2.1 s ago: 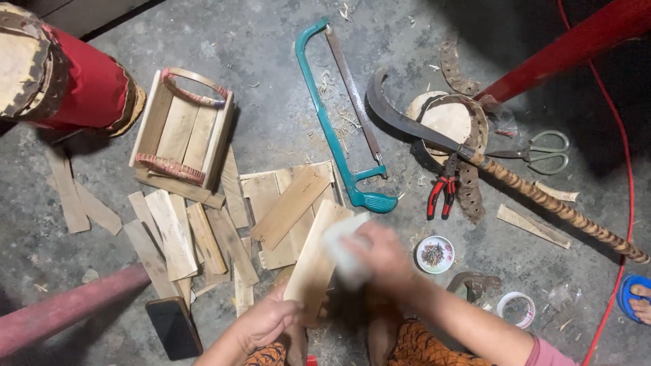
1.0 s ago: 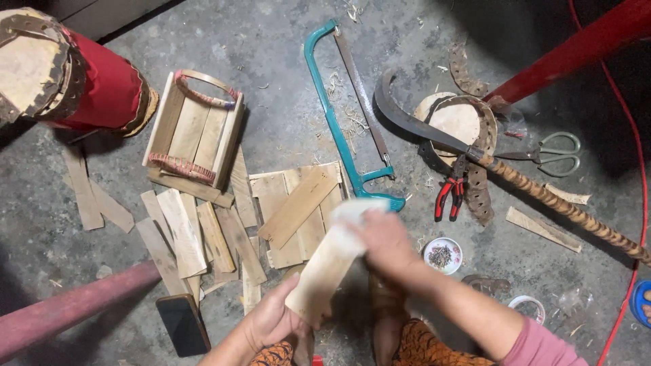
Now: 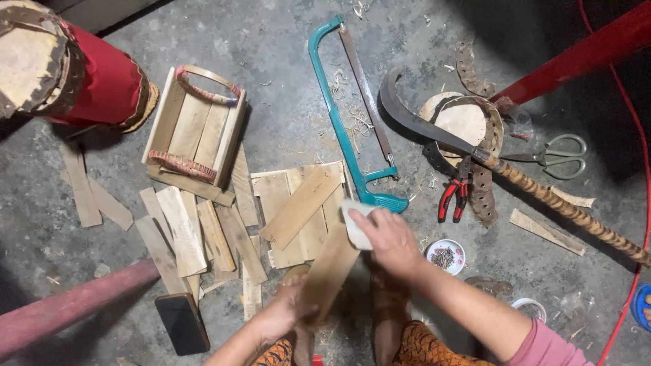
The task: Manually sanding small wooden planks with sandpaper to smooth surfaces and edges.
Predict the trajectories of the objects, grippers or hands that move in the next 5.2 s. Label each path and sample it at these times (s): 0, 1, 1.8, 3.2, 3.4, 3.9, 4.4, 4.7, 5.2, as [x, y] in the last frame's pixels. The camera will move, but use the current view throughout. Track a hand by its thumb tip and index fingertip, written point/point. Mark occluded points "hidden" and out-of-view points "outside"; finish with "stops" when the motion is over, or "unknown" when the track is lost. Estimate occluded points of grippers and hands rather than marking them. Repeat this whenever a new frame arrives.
thin pale wooden plank: [328, 272] [318, 264] [324, 283] [321, 242] [319, 236] [338, 225] [344, 225] [333, 240] [346, 223]
white-backed sandpaper piece: [359, 223] [353, 235] [374, 211] [441, 222] [341, 220] [334, 247] [331, 247] [353, 216] [337, 248]
left hand: [316, 311]/[324, 279] [300, 272]/[326, 287] [303, 307]/[313, 276] [300, 261]/[303, 253] [305, 257]/[307, 253] [317, 262]/[322, 263] [319, 263]/[323, 258] [318, 261]/[324, 253] [320, 258]/[324, 252]
right hand: [370, 232]/[352, 211] [350, 237]/[364, 244] [385, 224]/[368, 198] [476, 242]/[435, 202] [355, 220]/[337, 211] [329, 244]/[330, 223] [330, 244]/[323, 230] [357, 229]/[343, 206] [331, 237]/[350, 251]

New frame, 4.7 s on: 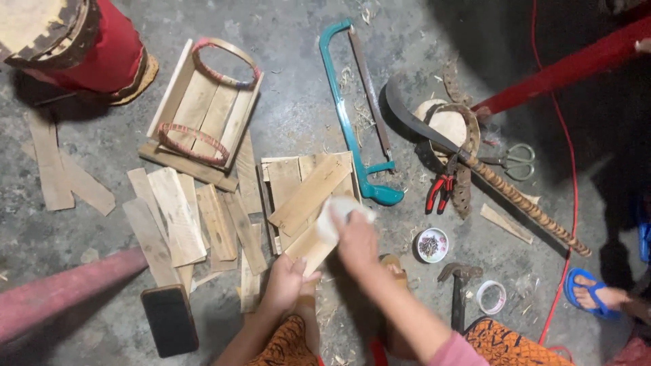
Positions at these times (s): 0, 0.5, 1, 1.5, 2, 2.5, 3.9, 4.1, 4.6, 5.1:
thin pale wooden plank: [316, 242] [328, 226] [336, 225] [326, 231] [314, 222] [323, 224] [300, 244] [314, 226] [319, 227] [312, 236]
white-backed sandpaper piece: [339, 218] [324, 249] [324, 251] [387, 208] [318, 251] [316, 253] [323, 240] [313, 251] [309, 254] [312, 237]
left hand: [303, 264]/[306, 257] [304, 262]/[305, 256] [313, 266]/[313, 250] [301, 262]/[309, 243] [301, 267]/[303, 244] [294, 258]/[292, 237] [281, 256]/[287, 250] [285, 257]/[293, 257] [296, 278]/[291, 250] [290, 275]/[290, 259]
right hand: [343, 230]/[329, 208] [320, 238]/[335, 252] [331, 248]/[323, 244] [385, 232]/[386, 198] [323, 254]/[326, 248] [324, 245]/[318, 239] [315, 234]/[326, 217] [308, 244]/[314, 228] [303, 247]/[313, 256] [310, 231]/[320, 240]

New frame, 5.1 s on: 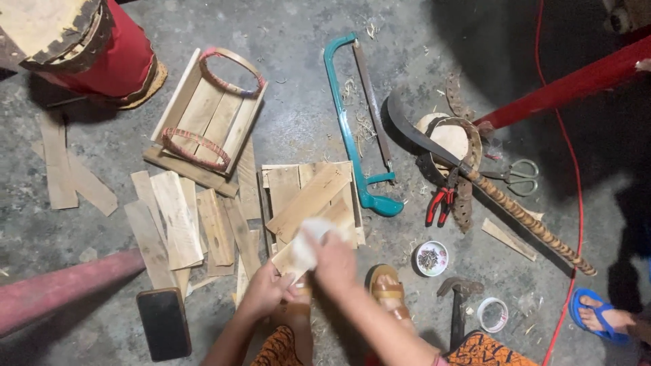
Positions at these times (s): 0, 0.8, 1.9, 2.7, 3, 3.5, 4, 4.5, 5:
thin pale wooden plank: [313, 240] [317, 231] [323, 231] [318, 229] [317, 226] [311, 228] [311, 230] [306, 219] [319, 220]
white-backed sandpaper piece: [313, 241] [306, 256] [371, 217] [319, 243] [312, 249] [305, 252] [301, 264] [389, 202] [370, 217]
left hand: [291, 278]/[290, 263] [290, 270]/[288, 259] [297, 265]/[302, 248] [289, 265]/[284, 247] [287, 266]/[284, 249] [281, 267]/[282, 253] [277, 266]/[281, 252] [272, 257]/[278, 245] [298, 266]/[277, 226]
right hand: [312, 234]/[320, 244] [314, 260]/[302, 238] [372, 240]/[375, 203] [326, 246]/[310, 226] [317, 255]/[309, 230] [315, 254]/[294, 233] [310, 272]/[287, 248] [384, 221]/[385, 200] [366, 233]/[367, 218]

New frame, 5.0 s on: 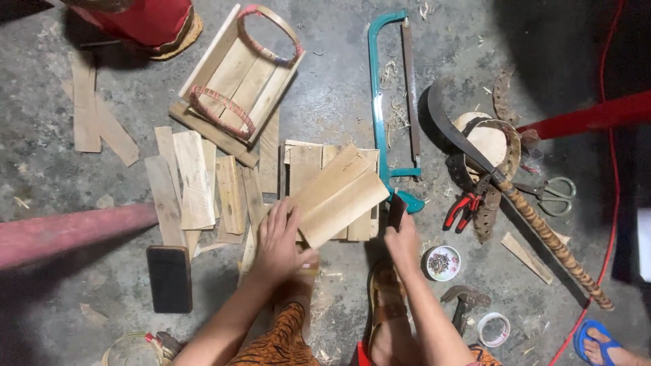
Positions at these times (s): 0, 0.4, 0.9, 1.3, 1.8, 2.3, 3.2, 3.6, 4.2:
white-backed sandpaper piece: [396, 212] [394, 212] [379, 216] [408, 197] [386, 207] [438, 172] [421, 171] [418, 188] [416, 191]
yellowish wooden plank with holes: [231, 195] [231, 195] [236, 201] [266, 189] [449, 228] [465, 235] [465, 243] [477, 244] [479, 250]
left hand: [314, 249]/[299, 206] [261, 221]/[240, 190] [240, 229]/[225, 195] [250, 213]/[243, 204] [361, 261]/[365, 234] [363, 257]/[369, 243] [367, 269]/[368, 240] [371, 264]/[372, 236] [364, 239]/[384, 246]
right hand: [389, 228]/[393, 214] [386, 227]/[391, 216] [378, 233]/[384, 213] [409, 206]/[408, 182] [395, 216]/[384, 190] [431, 190]/[435, 158] [434, 191]/[419, 154] [423, 204]/[409, 188] [418, 207]/[408, 191]

